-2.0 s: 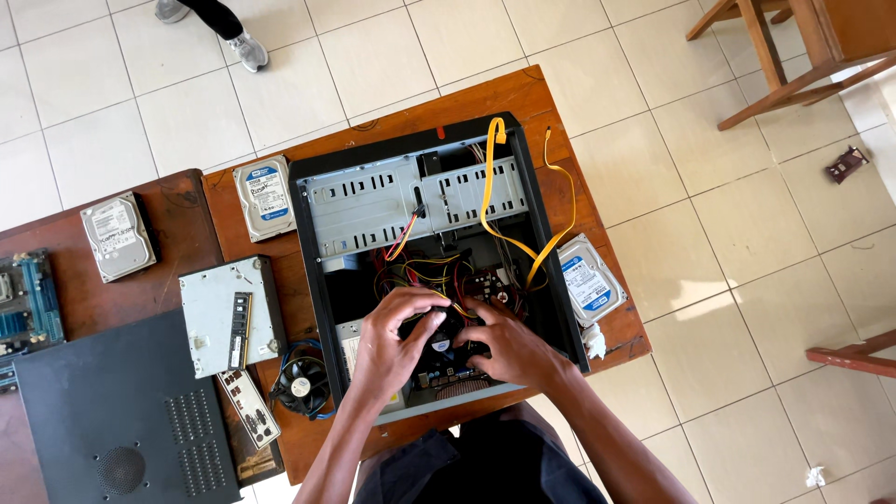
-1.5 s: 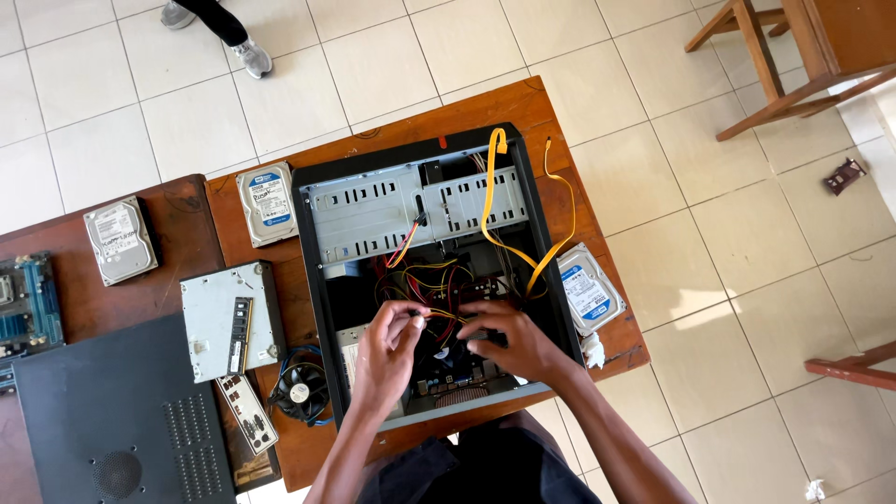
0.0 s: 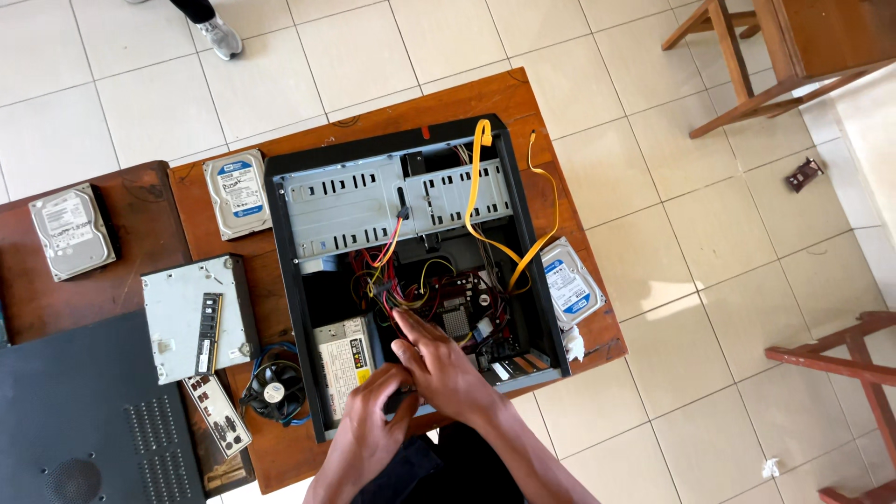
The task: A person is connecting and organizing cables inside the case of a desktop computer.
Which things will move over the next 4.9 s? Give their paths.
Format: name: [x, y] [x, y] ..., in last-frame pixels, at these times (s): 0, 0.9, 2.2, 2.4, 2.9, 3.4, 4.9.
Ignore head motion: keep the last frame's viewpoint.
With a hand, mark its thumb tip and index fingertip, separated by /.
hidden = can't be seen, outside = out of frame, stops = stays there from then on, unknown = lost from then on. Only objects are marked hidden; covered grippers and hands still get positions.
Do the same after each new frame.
left hand: [415, 396]/[424, 386] [366, 293]/[367, 281] [461, 332]/[469, 338] [462, 335]/[473, 335] [486, 337]/[503, 330] [508, 314]/[500, 328] [502, 331]/[490, 329]
right hand: [395, 345]/[392, 310] [508, 377]/[496, 354] [564, 346]/[551, 331] stops

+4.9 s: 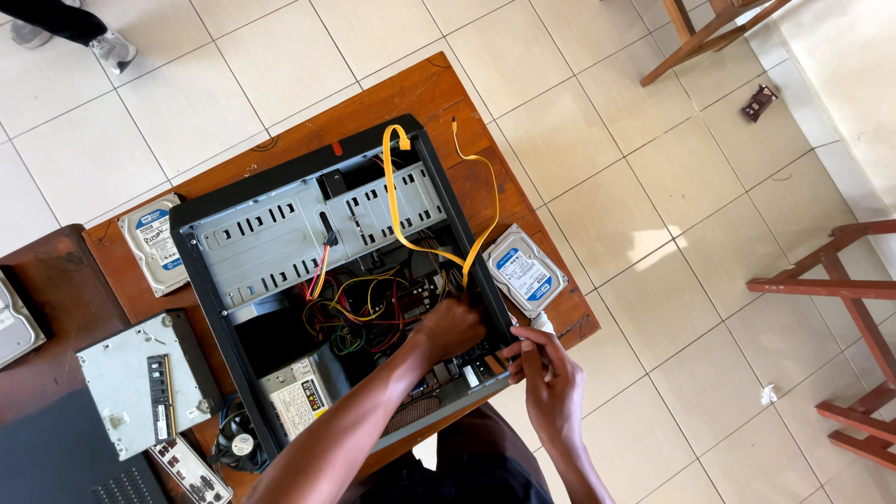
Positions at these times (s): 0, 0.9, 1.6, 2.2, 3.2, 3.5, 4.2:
left hand: [471, 333]/[459, 333] [482, 341]/[479, 340] [483, 343]/[485, 341] [492, 340]/[490, 335] [488, 337]/[489, 331] [418, 359]/[439, 333] [284, 362]/[294, 337]
right hand: [527, 345]/[511, 331] [525, 343]/[510, 332] [526, 344]/[511, 332] [525, 343]/[510, 332] [525, 348]/[509, 337] [538, 352]/[524, 336] [431, 331]/[442, 302]

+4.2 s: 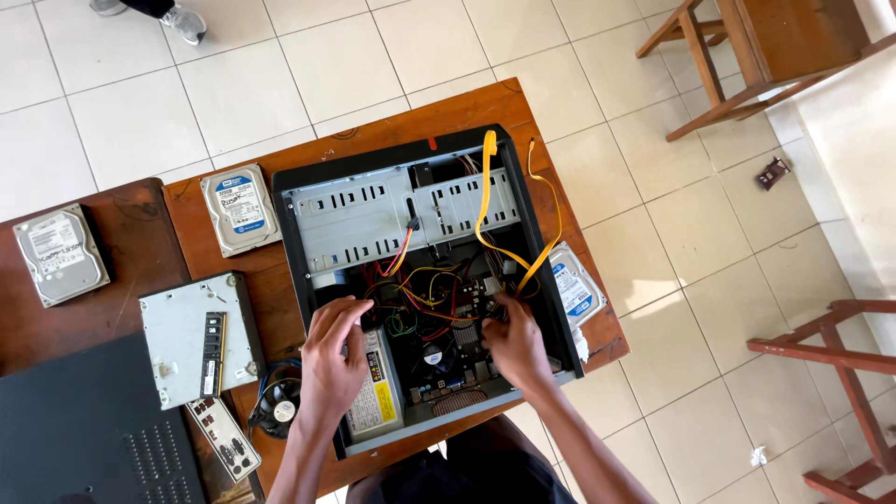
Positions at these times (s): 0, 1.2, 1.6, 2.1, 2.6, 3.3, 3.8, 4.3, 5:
red, yellow and black power cable bundle: [427, 291] [410, 289] [408, 293] [405, 295] [410, 297] [409, 301] [406, 293] [414, 294] [418, 295]
left hand: [355, 326]/[369, 303] [372, 292]/[367, 275] [345, 309]/[349, 309] [346, 320]/[362, 307] [399, 329]/[412, 305] [395, 332]/[413, 311] [409, 316]/[418, 299] [408, 307]/[416, 287] [408, 302]/[413, 282]
right hand: [488, 321]/[497, 297] [467, 289]/[461, 269] [456, 284]/[465, 285] [470, 295]/[468, 283] [449, 313]/[445, 294] [431, 327]/[425, 313] [433, 336]/[425, 330] [434, 335]/[427, 330] [430, 343]/[426, 331]

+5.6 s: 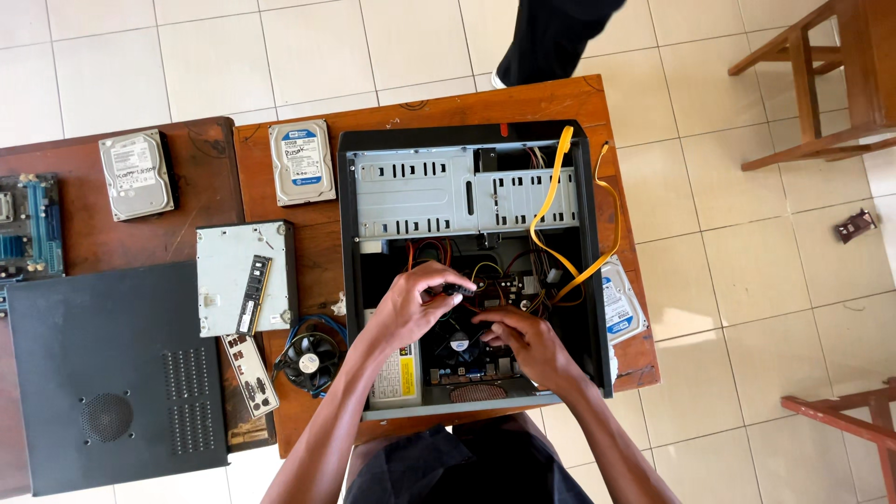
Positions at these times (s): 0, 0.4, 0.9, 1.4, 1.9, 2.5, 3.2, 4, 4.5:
yellow SATA cable with metal clip: [536, 220] [536, 220] [536, 220] [536, 220] [536, 220] [536, 220] [548, 224] [532, 320] [517, 324]
left hand: [456, 299]/[472, 283] [452, 305]/[470, 294] [452, 305]/[469, 294] [455, 301]/[473, 286] [449, 287]/[460, 271] [369, 276]/[375, 262] [467, 350]/[468, 320] [514, 374]/[524, 349] [529, 402]/[537, 389]
right hand: [497, 326]/[474, 312] [504, 320]/[486, 306] [500, 331]/[490, 322] [490, 345]/[479, 330] [483, 311]/[482, 270] [512, 279]/[513, 275] [558, 190]/[567, 165] [521, 385]/[502, 377] [507, 417]/[495, 396]

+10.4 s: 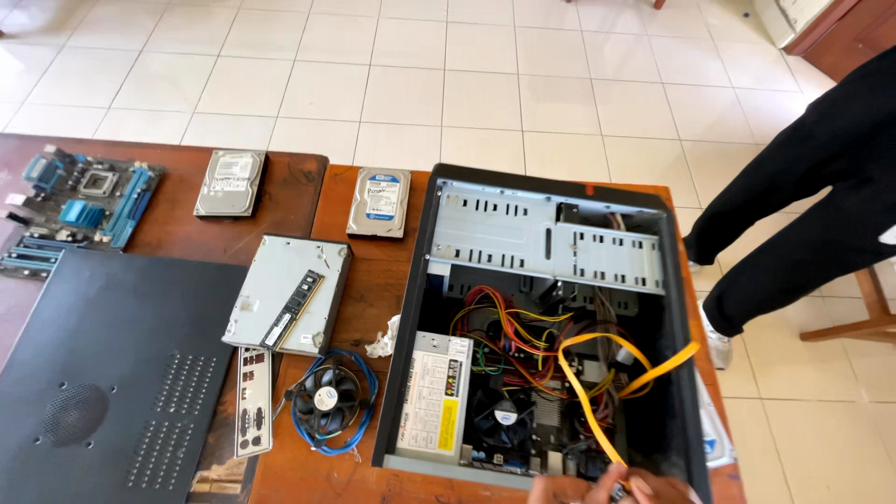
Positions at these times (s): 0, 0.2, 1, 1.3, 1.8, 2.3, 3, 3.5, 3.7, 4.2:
yellow SATA cable with metal clip: [567, 364] [561, 372] [577, 343] [571, 357] [576, 370] [572, 367] stops
right hand: [575, 450]/[592, 437] [620, 461]/[614, 471] [478, 342]/[471, 330] [458, 288]/[463, 287] [432, 308]/[430, 308] [421, 315]/[413, 312] [418, 314]/[412, 309] stops

